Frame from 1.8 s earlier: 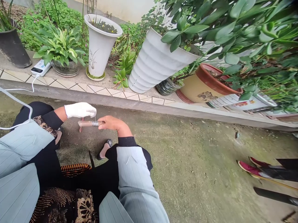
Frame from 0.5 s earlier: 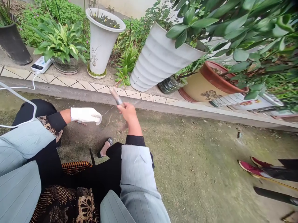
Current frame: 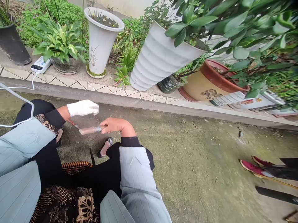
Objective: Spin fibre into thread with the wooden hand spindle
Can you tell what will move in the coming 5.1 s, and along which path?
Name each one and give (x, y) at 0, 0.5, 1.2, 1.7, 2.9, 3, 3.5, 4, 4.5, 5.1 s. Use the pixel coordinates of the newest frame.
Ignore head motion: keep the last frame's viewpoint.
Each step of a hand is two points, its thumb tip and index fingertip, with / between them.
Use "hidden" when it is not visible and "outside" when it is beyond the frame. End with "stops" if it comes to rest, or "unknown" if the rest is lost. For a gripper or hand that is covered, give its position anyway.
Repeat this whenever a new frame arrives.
bent wooden stick wound with thread: (99, 129) (116, 108) (120, 103) (116, 109) (107, 118) (103, 124) (116, 107) (123, 106) (114, 110) (127, 103)
thin grey thread: (98, 120) (107, 116) (105, 107) (106, 109) (101, 115) (99, 116) (108, 115) (108, 107) (108, 119) (111, 109)
left hand: (98, 112)/(95, 115) (100, 119)/(97, 122) (100, 116)/(98, 119) (100, 114)/(97, 117) (100, 113)/(96, 116) (99, 109)/(96, 112) (102, 120)/(99, 123) (102, 114)/(98, 118) (100, 118)/(97, 121) (103, 119)/(100, 123)
right hand: (103, 133)/(104, 132) (114, 111)/(115, 111) (115, 105)/(114, 105) (112, 114)/(112, 113) (108, 121)/(109, 120) (106, 129)/(106, 128) (113, 111)/(114, 111) (120, 107)/(120, 107) (114, 115)/(115, 114) (122, 104)/(122, 106)

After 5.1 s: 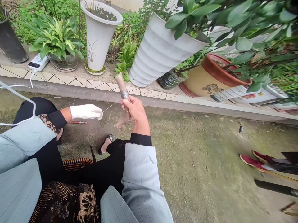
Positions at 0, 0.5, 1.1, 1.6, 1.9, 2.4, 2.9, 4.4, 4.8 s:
bent wooden stick wound with thread: (126, 99) (110, 112) (104, 123) (123, 103) (107, 115) (124, 101) (101, 126) (106, 119) (106, 113)
thin grey thread: (110, 106) (102, 106) (100, 115) (108, 109) (101, 113) (109, 107) (100, 115) (101, 116) (101, 106)
left hand: (102, 116)/(99, 120) (100, 109)/(98, 113) (98, 110)/(94, 113) (99, 116)/(95, 118) (97, 114)/(93, 117) (100, 117)/(96, 120) (98, 108)/(95, 111) (99, 116)/(95, 118) (100, 109)/(97, 112)
right hand: (121, 100)/(121, 102) (110, 118)/(108, 116) (106, 127)/(107, 126) (119, 103)/(121, 106) (108, 120)/(109, 120) (120, 103)/(120, 105) (105, 130)/(106, 130) (108, 123)/(109, 122) (108, 119)/(109, 117)

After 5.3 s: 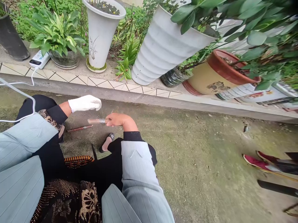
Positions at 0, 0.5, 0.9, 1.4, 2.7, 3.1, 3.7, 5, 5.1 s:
bent wooden stick wound with thread: (104, 121) (118, 103) (105, 123) (116, 104) (125, 99) (110, 109) (120, 102) (102, 122) (105, 121)
thin grey thread: (101, 113) (108, 105) (101, 114) (109, 115) (110, 98) (103, 112) (110, 106) (100, 113) (101, 112)
left hand: (101, 108)/(98, 111) (103, 112)/(100, 116) (100, 108)/(97, 111) (101, 118)/(99, 121) (102, 108)/(100, 111) (100, 114)/(97, 117) (103, 116)/(100, 120) (99, 107)/(97, 109) (99, 107)/(96, 110)
right hand: (108, 125)/(109, 124) (114, 108)/(115, 107) (110, 128)/(107, 125) (112, 106)/(114, 107) (120, 96)/(116, 99) (110, 113)/(112, 113) (116, 100)/(116, 102) (103, 128)/(104, 128) (106, 125)/(106, 124)

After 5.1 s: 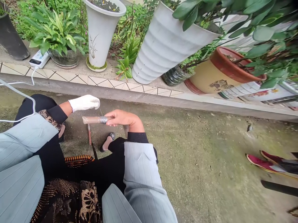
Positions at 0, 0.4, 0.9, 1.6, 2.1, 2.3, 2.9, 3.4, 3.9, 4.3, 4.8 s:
bent wooden stick wound with thread: (105, 120) (119, 100) (122, 101) (118, 96) (103, 115) (122, 98) (110, 111) (110, 118) (132, 92) (144, 88) (130, 99)
thin grey thread: (101, 111) (110, 105) (109, 100) (108, 95) (102, 106) (112, 98) (108, 103) (106, 110) (117, 94) (122, 89) (112, 108)
left hand: (99, 107)/(96, 109) (103, 116)/(99, 119) (103, 108)/(101, 112) (104, 103)/(100, 107) (102, 100)/(98, 103) (106, 104)/(103, 108) (106, 102)/(103, 105) (105, 105)/(100, 108) (109, 97)/(107, 108) (107, 91)/(108, 97) (101, 113)/(99, 117)
right hand: (106, 124)/(106, 124) (113, 101)/(115, 104) (118, 103)/(117, 104) (113, 100)/(114, 102) (106, 119)/(107, 119) (117, 101)/(116, 103) (111, 114)/(111, 116) (112, 119)/(113, 121) (135, 88)/(124, 87) (147, 84)/(139, 85) (127, 96)/(126, 101)

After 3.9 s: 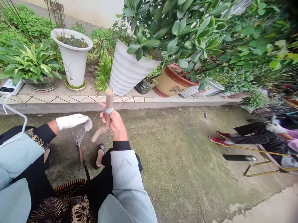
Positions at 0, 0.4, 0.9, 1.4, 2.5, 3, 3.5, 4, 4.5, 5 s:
bent wooden stick wound with thread: (109, 113) (119, 107) (110, 115) (104, 118) (95, 132) (109, 112) (99, 125) (102, 116) (102, 117) (98, 137)
thin grey thread: (96, 116) (101, 110) (95, 126) (94, 130) (91, 127) (97, 113) (94, 131) (94, 121) (94, 120) (93, 131)
left hand: (90, 120)/(90, 128) (88, 114)/(90, 118) (85, 135)/(84, 138) unknown
right hand: (110, 111)/(102, 109) (120, 104)/(115, 104) (108, 113)/(108, 117) (102, 122)/(105, 124) (96, 136)/(90, 134) (109, 108)/(104, 107) (98, 127)/(101, 128) (99, 115)/(99, 118) (99, 120)/(97, 121) (101, 138)/(99, 138)

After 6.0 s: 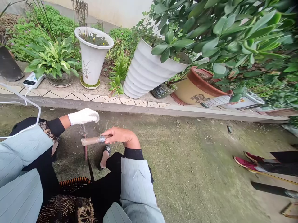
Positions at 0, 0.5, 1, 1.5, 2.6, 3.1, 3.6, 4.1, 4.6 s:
bent wooden stick wound with thread: (102, 139) (117, 116) (114, 124) (114, 123) (109, 126) (106, 134) (116, 118) (108, 131) (109, 129)
thin grey thread: (99, 128) (107, 119) (105, 124) (106, 127) (103, 124) (105, 129) (106, 122) (102, 123) (104, 127)
left hand: (98, 120)/(97, 123) (101, 131)/(99, 134) (100, 126)/(99, 128) (99, 132)/(97, 135) (100, 125)/(98, 128) (99, 129)/(97, 132) (100, 129)/(98, 132) (98, 122)/(97, 125) (98, 129)/(95, 131)
right hand: (106, 144)/(102, 142) (114, 115)/(113, 119) (111, 129)/(108, 127) (114, 126)/(115, 126) (109, 131)/(107, 130) (108, 135)/(109, 136) (114, 117)/(114, 119) (109, 134)/(106, 132) (109, 133)/(110, 134)

